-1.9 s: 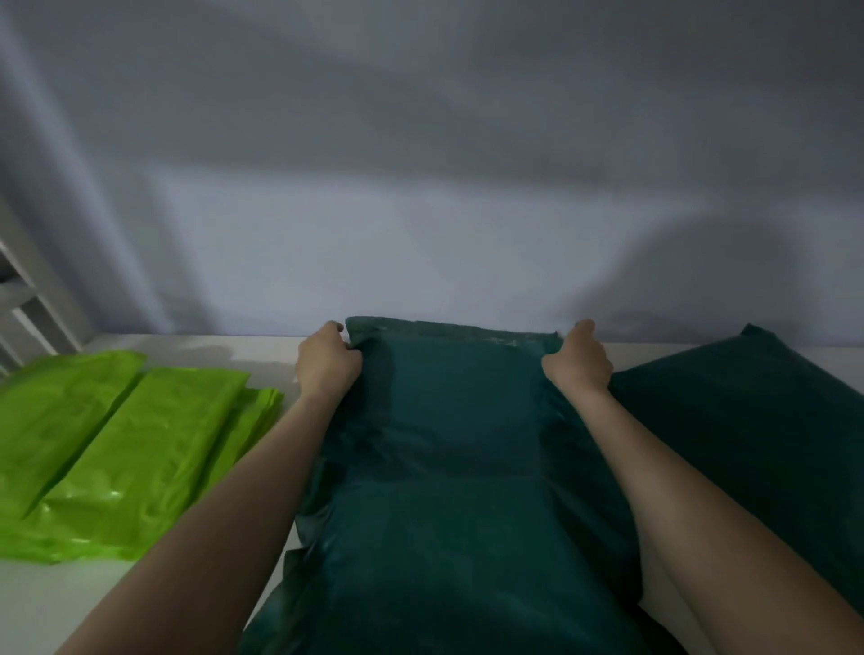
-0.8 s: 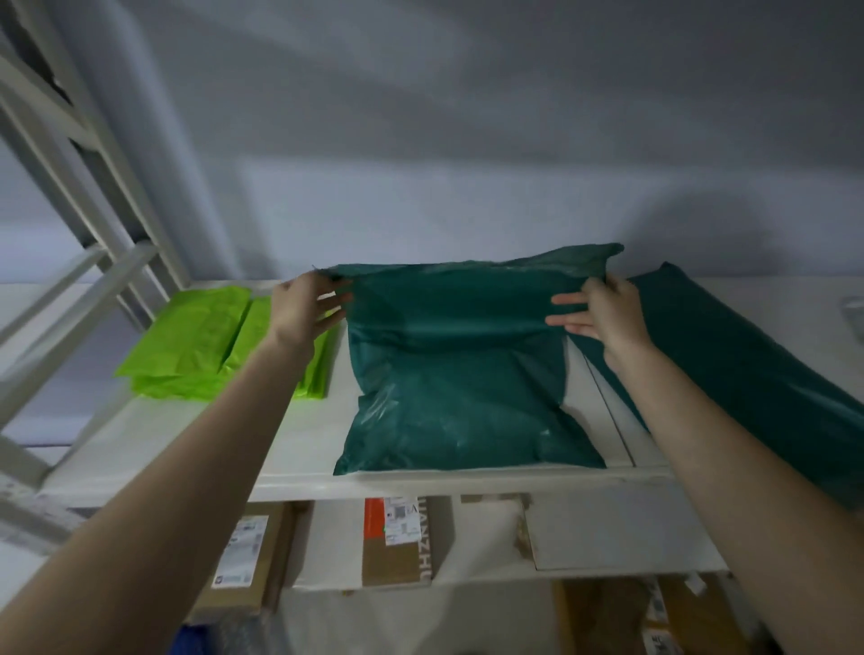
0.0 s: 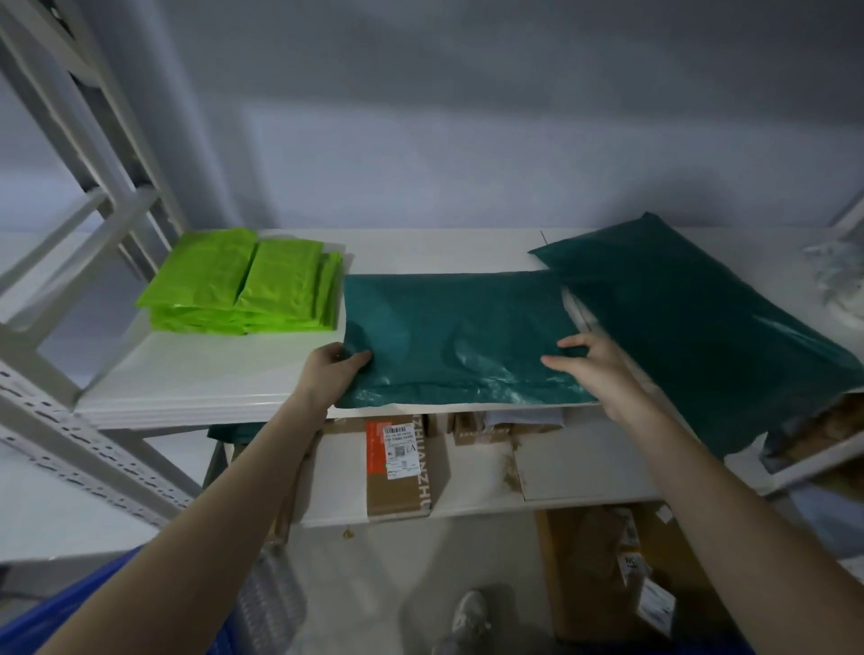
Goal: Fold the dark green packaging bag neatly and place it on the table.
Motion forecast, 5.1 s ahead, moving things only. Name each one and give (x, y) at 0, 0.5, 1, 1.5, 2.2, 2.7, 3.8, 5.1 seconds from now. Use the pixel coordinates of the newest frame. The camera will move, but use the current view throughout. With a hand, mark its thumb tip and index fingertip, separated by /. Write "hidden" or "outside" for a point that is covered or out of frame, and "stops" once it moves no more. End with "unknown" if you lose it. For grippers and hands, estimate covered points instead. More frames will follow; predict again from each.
dark green packaging bag: (462, 339) (454, 336) (459, 310) (460, 281) (464, 281) (464, 281) (462, 283) (469, 285)
left hand: (370, 351)/(363, 354) (377, 351)/(357, 307) (448, 369)/(448, 336) (445, 338)/(439, 329) (440, 341)/(438, 319) (402, 338)/(396, 320) (389, 349)/(381, 321) (418, 350)/(411, 320)
right hand: (539, 359)/(554, 345) (540, 364)/(553, 336) (479, 366)/(476, 335) (469, 337)/(471, 314) (455, 340)/(458, 319) (448, 341)/(455, 324) (420, 345)/(422, 324) (528, 350)/(542, 329)

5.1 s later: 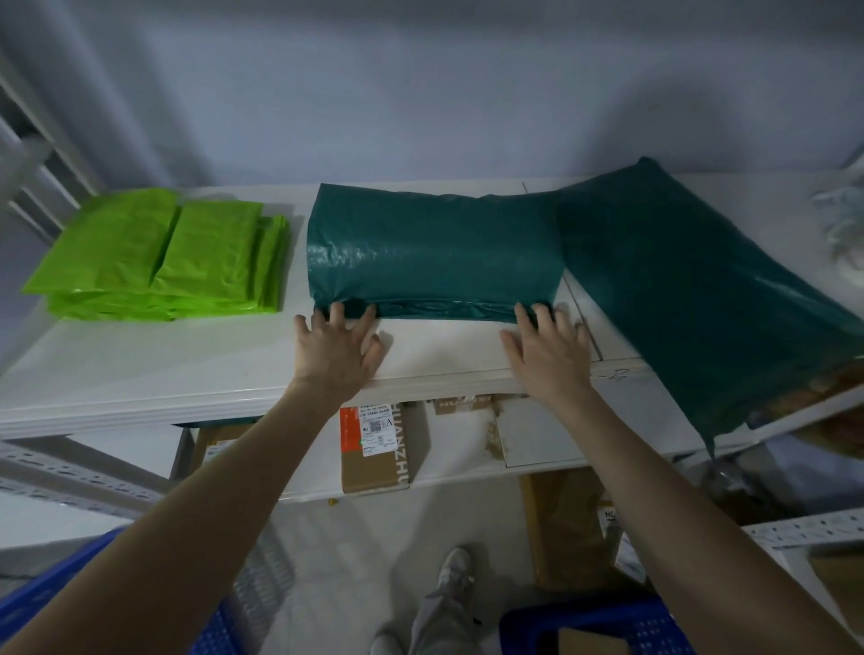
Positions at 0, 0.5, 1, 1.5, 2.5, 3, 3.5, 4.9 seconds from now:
dark green packaging bag: (435, 254) (431, 258) (433, 279) (412, 246) (250, 151) (261, 210) (264, 214) (176, 200)
left hand: (376, 333)/(369, 297) (371, 313)/(347, 302) (361, 249)/(296, 225) (356, 212)/(331, 195) (93, 88)/(32, 40) (125, 176)/(38, 142) (169, 187)/(153, 150) (550, 169)/(534, 116)
right hand: (504, 328)/(520, 301) (530, 279)/(557, 251) (501, 236)/(537, 215) (470, 197)/(480, 188) (243, 116)/(234, 94) (246, 173)/(258, 155) (220, 185)/(227, 153) (620, 157)/(633, 115)

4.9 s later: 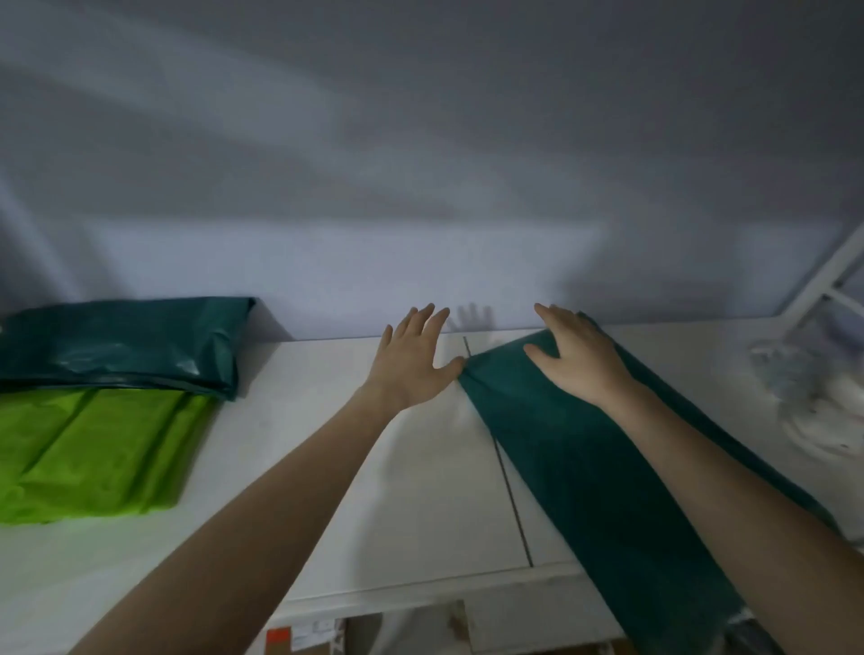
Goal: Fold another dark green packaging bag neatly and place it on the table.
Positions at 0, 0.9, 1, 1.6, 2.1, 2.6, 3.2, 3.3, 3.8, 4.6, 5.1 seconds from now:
dark green packaging bag: (628, 473) (612, 464) (590, 467) (432, 483) (414, 487) (292, 471) (247, 318) (254, 327) (317, 424) (333, 436) (328, 449)
left hand: (460, 355)/(445, 303) (532, 449)/(525, 397) (509, 445)/(504, 392) (347, 451)/(330, 404) (336, 468)/(316, 466) (293, 343)/(328, 313) (305, 251)/(322, 180) (314, 256)/(311, 189) (327, 396)/(330, 370) (340, 433)/(337, 412) (343, 454)/(334, 416)
right hand: (527, 344)/(538, 302) (574, 444)/(577, 399) (562, 441)/(560, 400) (443, 450)/(432, 427) (388, 426)/(369, 393) (366, 365)/(315, 294) (342, 285)/(355, 290) (353, 272)/(355, 273) (407, 376)/(419, 382) (351, 446)/(362, 415) (359, 463)/(383, 419)

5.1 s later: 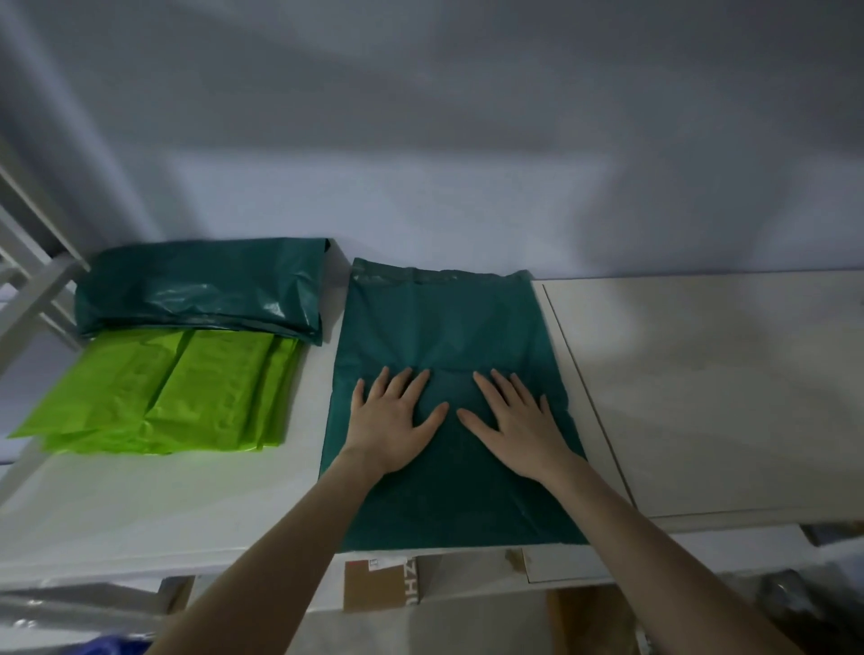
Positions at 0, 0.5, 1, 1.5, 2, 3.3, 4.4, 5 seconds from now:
dark green packaging bag: (445, 397) (449, 414) (455, 416) (457, 415) (463, 380) (471, 400) (474, 415) (492, 423)
left hand: (446, 402)/(427, 363) (443, 410)/(430, 382) (359, 371)/(327, 357) (363, 362)/(361, 361) (350, 327)/(355, 328) (362, 355)/(364, 311) (337, 377)/(347, 381) (372, 431)/(385, 453)
right hand: (460, 411)/(476, 369) (463, 430)/(480, 388) (546, 377)/(562, 352) (540, 363)/(536, 359) (559, 337)/(547, 324) (567, 335)/(561, 323) (582, 391)/(579, 377) (605, 389)/(603, 372)

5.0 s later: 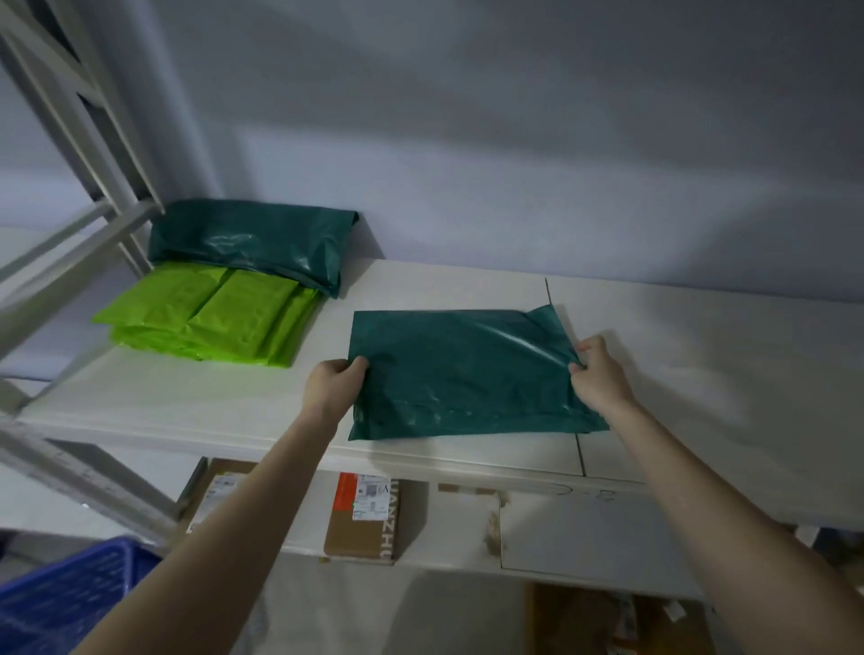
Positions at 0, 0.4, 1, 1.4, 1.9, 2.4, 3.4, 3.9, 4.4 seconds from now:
dark green packaging bag: (466, 374) (468, 373) (463, 371) (471, 372) (462, 376) (462, 377) (480, 339) stops
left hand: (361, 360)/(369, 381) (364, 357)/(362, 372) (371, 369)/(349, 338) (419, 316)/(402, 289) (469, 327)/(459, 301) (470, 328)/(462, 303) (447, 312)/(433, 284) (414, 308)/(415, 287) (398, 397)/(393, 363)
right hand: (575, 362)/(577, 349) (573, 364)/(573, 348) (549, 380)/(563, 352) (548, 320)/(556, 307) (552, 304)/(549, 308) (577, 320)/(570, 309) (473, 316)/(490, 292) (459, 317)/(470, 292) (404, 407)/(405, 375)

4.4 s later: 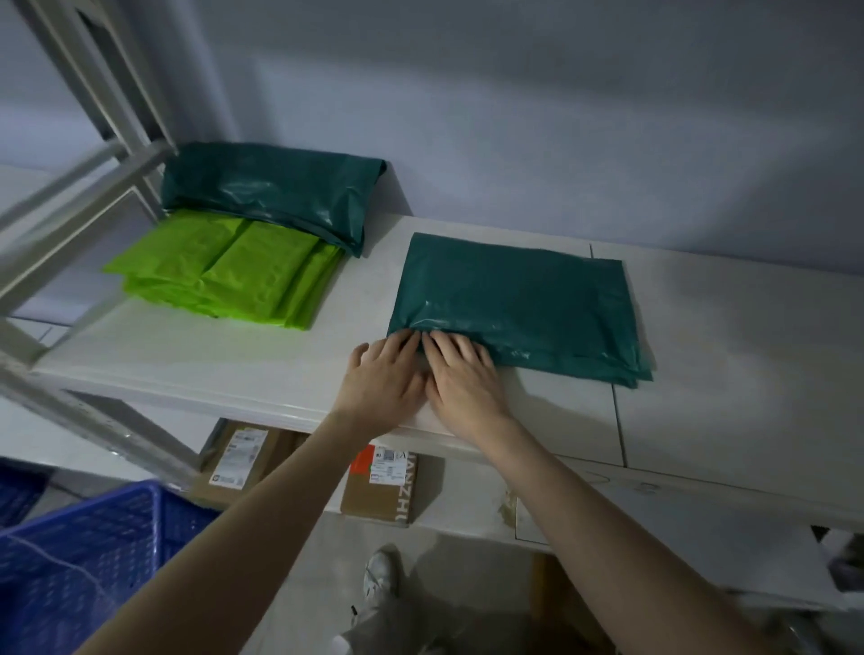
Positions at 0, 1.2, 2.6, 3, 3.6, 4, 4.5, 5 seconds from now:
dark green packaging bag: (516, 305) (516, 303) (513, 305) (512, 292) (437, 211) (298, 188) (199, 224) (199, 232)
left hand: (424, 369)/(418, 332) (450, 374)/(448, 331) (420, 317)/(400, 326) (427, 273)/(416, 270) (325, 208)/(319, 188) (158, 149)/(172, 152) (73, 209)/(82, 187) (155, 194)/(157, 159)
right hand: (429, 380)/(431, 345) (555, 382)/(573, 364) (561, 297)/(582, 262) (551, 288)/(586, 258) (550, 235)/(568, 236) (412, 226)/(428, 181) (305, 247)/(302, 207) (238, 217)/(260, 178)

